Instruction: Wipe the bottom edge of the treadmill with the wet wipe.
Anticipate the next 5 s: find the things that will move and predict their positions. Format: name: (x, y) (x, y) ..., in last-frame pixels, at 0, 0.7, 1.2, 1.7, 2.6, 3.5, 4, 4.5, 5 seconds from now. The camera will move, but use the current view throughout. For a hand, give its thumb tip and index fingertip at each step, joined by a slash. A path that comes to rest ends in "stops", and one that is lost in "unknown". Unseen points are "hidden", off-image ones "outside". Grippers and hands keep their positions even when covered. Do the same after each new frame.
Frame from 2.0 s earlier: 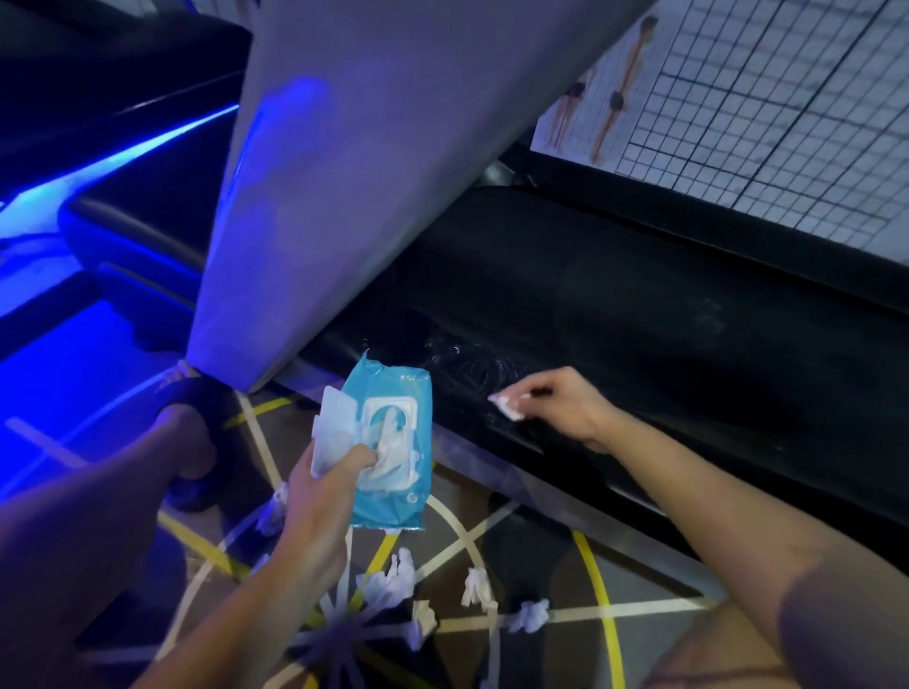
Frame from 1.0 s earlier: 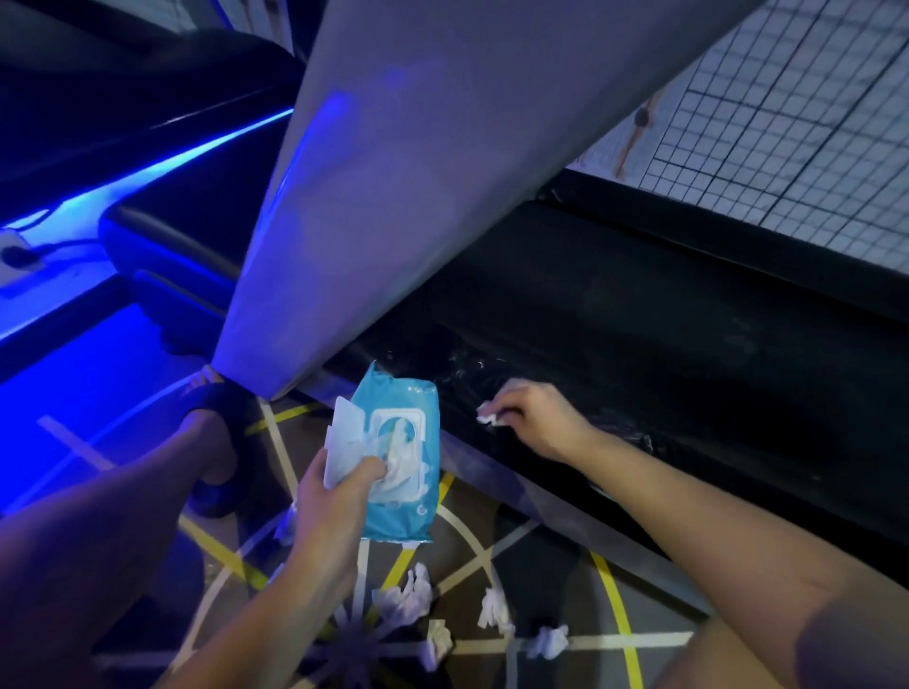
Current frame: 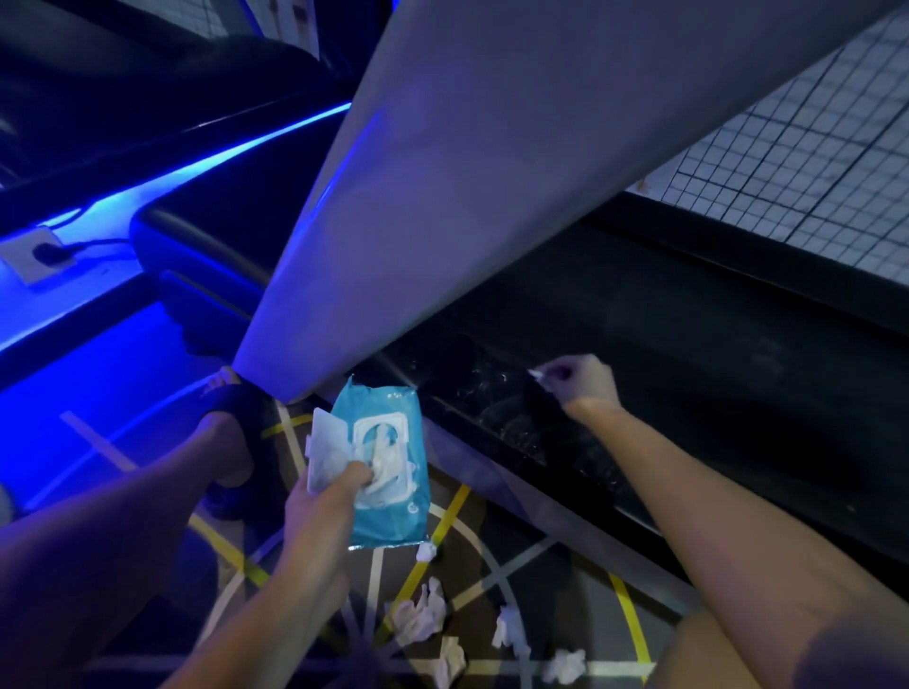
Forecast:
blue wet wipe pack: (381, 463) (372, 460) (375, 447) (375, 460) (399, 548) (388, 523) (357, 500) (371, 497) (361, 484)
small crumpled white wipe: (541, 376) (534, 360) (486, 371) (490, 499) (458, 591) stops
white wet wipe sheet: hidden hidden hidden hidden (410, 534) (540, 405) (440, 395) (471, 393) (473, 363)
left hand: (368, 468)/(355, 450) (361, 465)/(353, 451) (363, 453)/(353, 434) (363, 462)/(353, 447) (387, 514)/(396, 493) (379, 502)/(371, 500) (351, 490)/(345, 488) (341, 479)/(344, 476) (356, 463)/(353, 455)
right hand: (542, 378)/(540, 376) (532, 361)/(530, 358) (486, 371)/(480, 367) (477, 507)/(469, 499) (432, 534)/(434, 518) (568, 369)/(575, 374) (431, 403)/(458, 410) (438, 366)/(466, 345) (436, 340)/(464, 331)

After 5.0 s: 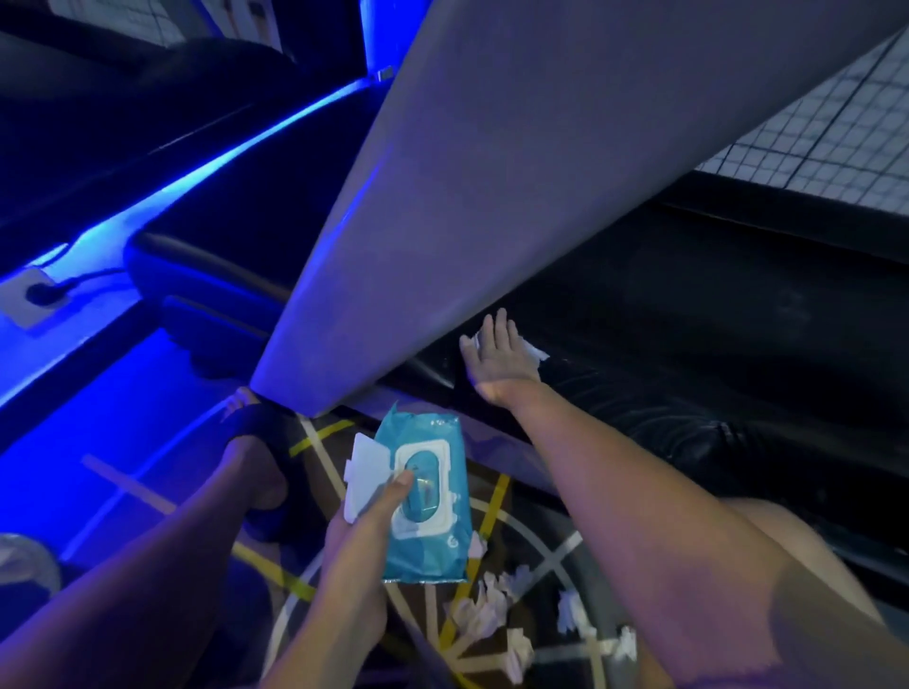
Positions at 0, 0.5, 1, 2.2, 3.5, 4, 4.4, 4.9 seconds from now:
blue wet wipe pack: (422, 494) (442, 479) (431, 482) (451, 479) (479, 480) (514, 495) (518, 482) (548, 481)
white wet wipe sheet: (504, 352) (534, 388) (521, 359) (556, 363) (592, 386) (603, 407) (599, 375) (646, 437)
left hand: (414, 473)/(407, 465) (433, 456)/(431, 454) (422, 460)/(410, 456) (439, 462)/(430, 454) (468, 460)/(454, 452) (504, 472)/(489, 465) (509, 464)/(493, 454) (539, 462)/(521, 450)
right hand: (466, 333)/(489, 320) (487, 396)/(500, 366) (495, 351)/(522, 338) (537, 350)/(563, 340) (566, 375)/(600, 360) (577, 416)/(597, 384) (587, 376)/(613, 351) (622, 452)/(638, 414)

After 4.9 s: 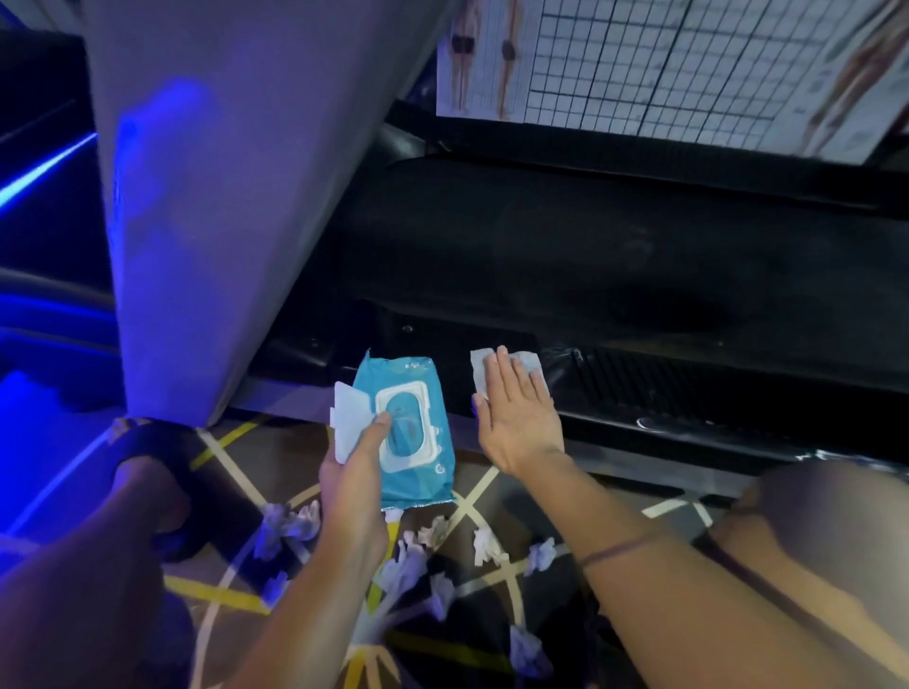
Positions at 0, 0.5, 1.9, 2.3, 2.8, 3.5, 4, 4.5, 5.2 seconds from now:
blue wet wipe pack: (405, 429) (398, 429) (492, 326) (466, 376) (474, 379) (461, 387) (476, 382) (487, 379) (475, 371)
white wet wipe sheet: (504, 374) (504, 334) (567, 376) (558, 358) (565, 366) (575, 365) (572, 352) (589, 380) (595, 362)
left hand: (390, 414)/(380, 408) (382, 414)/(372, 409) (485, 303)/(473, 300) (452, 355)/(444, 347) (463, 355)/(455, 349) (447, 362)/(434, 363) (465, 362)/(456, 359) (476, 353)/(463, 353) (461, 348)/(449, 344)
right hand: (483, 392)/(497, 356) (497, 330)/(513, 307) (562, 382)/(581, 355) (552, 363)/(575, 337) (575, 372)/(582, 357) (566, 383)/(578, 369) (588, 375)/(584, 350) (602, 378)/(591, 374) (580, 379)/(579, 380)

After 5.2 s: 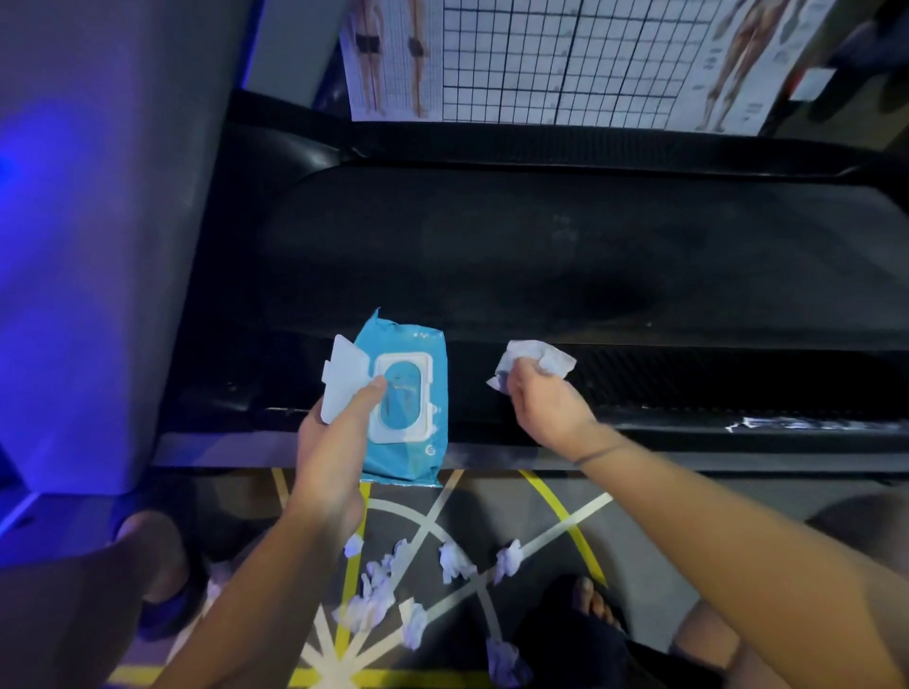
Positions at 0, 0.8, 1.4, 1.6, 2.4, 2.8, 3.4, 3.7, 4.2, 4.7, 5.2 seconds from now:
blue wet wipe pack: (401, 399) (404, 408) (406, 412) (406, 409) (415, 402) (420, 408) (428, 409) (432, 405) (433, 407) (457, 416) (439, 424)
white wet wipe sheet: (530, 364) (540, 369) (529, 384) (524, 372) (544, 376) (585, 348) (529, 353) (537, 349) (577, 410) (578, 403) (559, 357)
left hand: (381, 378)/(370, 374) (385, 385)/(373, 387) (389, 388)/(374, 386) (387, 385)/(373, 383) (399, 380)/(387, 382) (406, 383)/(394, 378) (412, 388)/(399, 389) (420, 386)/(411, 383) (418, 384)/(397, 386) (444, 389)/(422, 386) (423, 403)/(409, 398)
right hand: (517, 384)/(517, 383) (567, 341)/(545, 339) (520, 405)/(500, 388) (502, 400)/(496, 383) (555, 360)/(545, 361) (603, 319)/(589, 315) (494, 368)/(507, 342) (504, 357)/(526, 335) (546, 449)/(561, 401) (544, 443)/(565, 401) (535, 363)/(540, 352)

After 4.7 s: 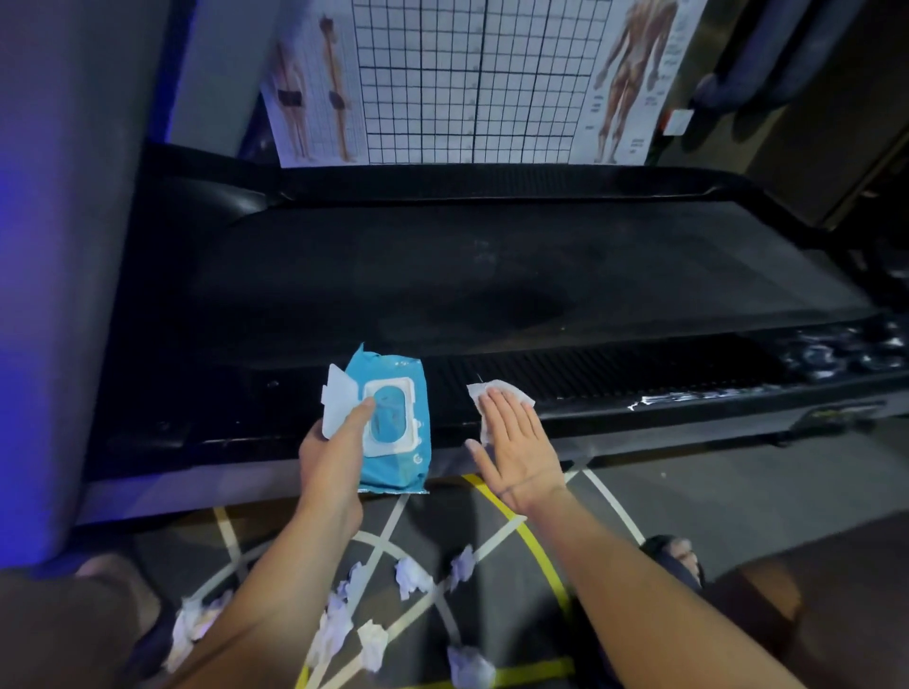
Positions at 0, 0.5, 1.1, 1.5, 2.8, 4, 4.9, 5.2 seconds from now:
blue wet wipe pack: (386, 420) (372, 432) (377, 418) (407, 396) (407, 379) (403, 351) stops
white wet wipe sheet: (500, 401) (482, 362) (485, 366) (500, 395) (492, 390) (496, 390) (508, 418) (562, 427)
left hand: (371, 397)/(353, 398) (353, 412)/(342, 411) (359, 398)/(347, 398) (390, 378)/(377, 381) (396, 363)/(381, 369) (382, 345)/(394, 343) stops
right hand: (473, 439)/(491, 401) (460, 369)/(467, 361) (465, 376)/(469, 366) (492, 421)/(490, 396) (481, 419)/(478, 405) (510, 407)/(495, 394) (518, 423)/(498, 417) (573, 433)/(548, 406)

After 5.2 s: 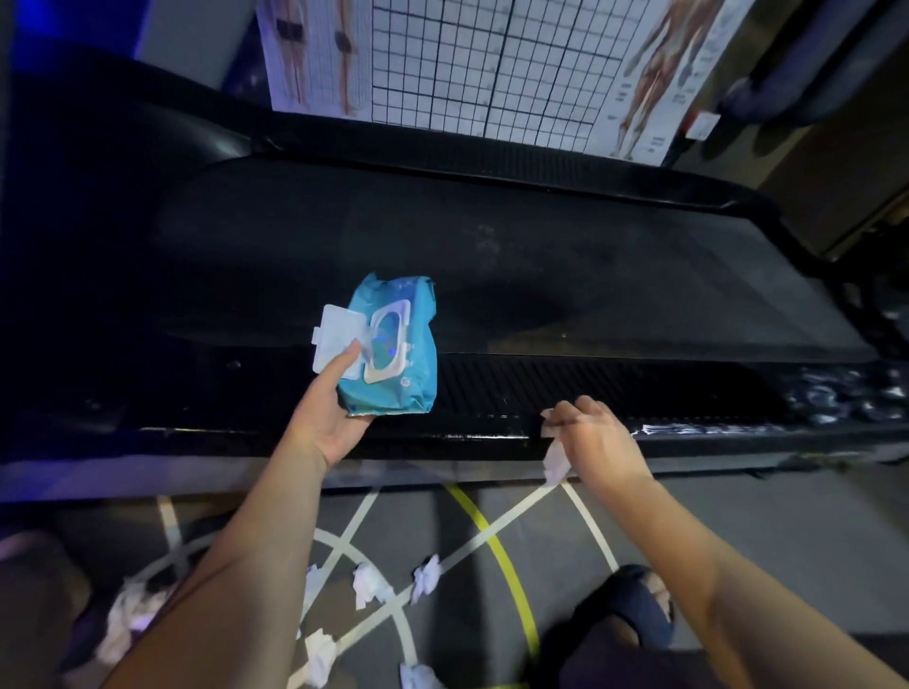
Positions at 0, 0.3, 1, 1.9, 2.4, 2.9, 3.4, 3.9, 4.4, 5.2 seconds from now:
blue wet wipe pack: (389, 344) (385, 342) (416, 344) (411, 338) (412, 337) (422, 342) (437, 353) (504, 339) (585, 270) (515, 350)
white wet wipe sheet: (555, 449) (570, 444) (529, 402) (551, 408) (530, 447) (614, 409) (633, 415) (712, 420) (686, 425) (663, 431)
left hand: (362, 344)/(379, 340) (368, 345)/(379, 338) (394, 345)/(403, 336) (396, 342)/(403, 336) (398, 342)/(405, 334) (406, 343)/(418, 334) (420, 354)/(434, 344) (494, 334)/(487, 318) (589, 252)/(551, 245) (499, 342)/(495, 337)
right hand: (567, 458)/(542, 424) (589, 472)/(567, 428) (542, 425)/(531, 408) (555, 421)/(550, 415) (576, 504)/(531, 438) (623, 448)/(616, 410) (656, 496)/(643, 413) (731, 438)/(716, 405) (697, 426)/(700, 441) (675, 433)/(657, 436)

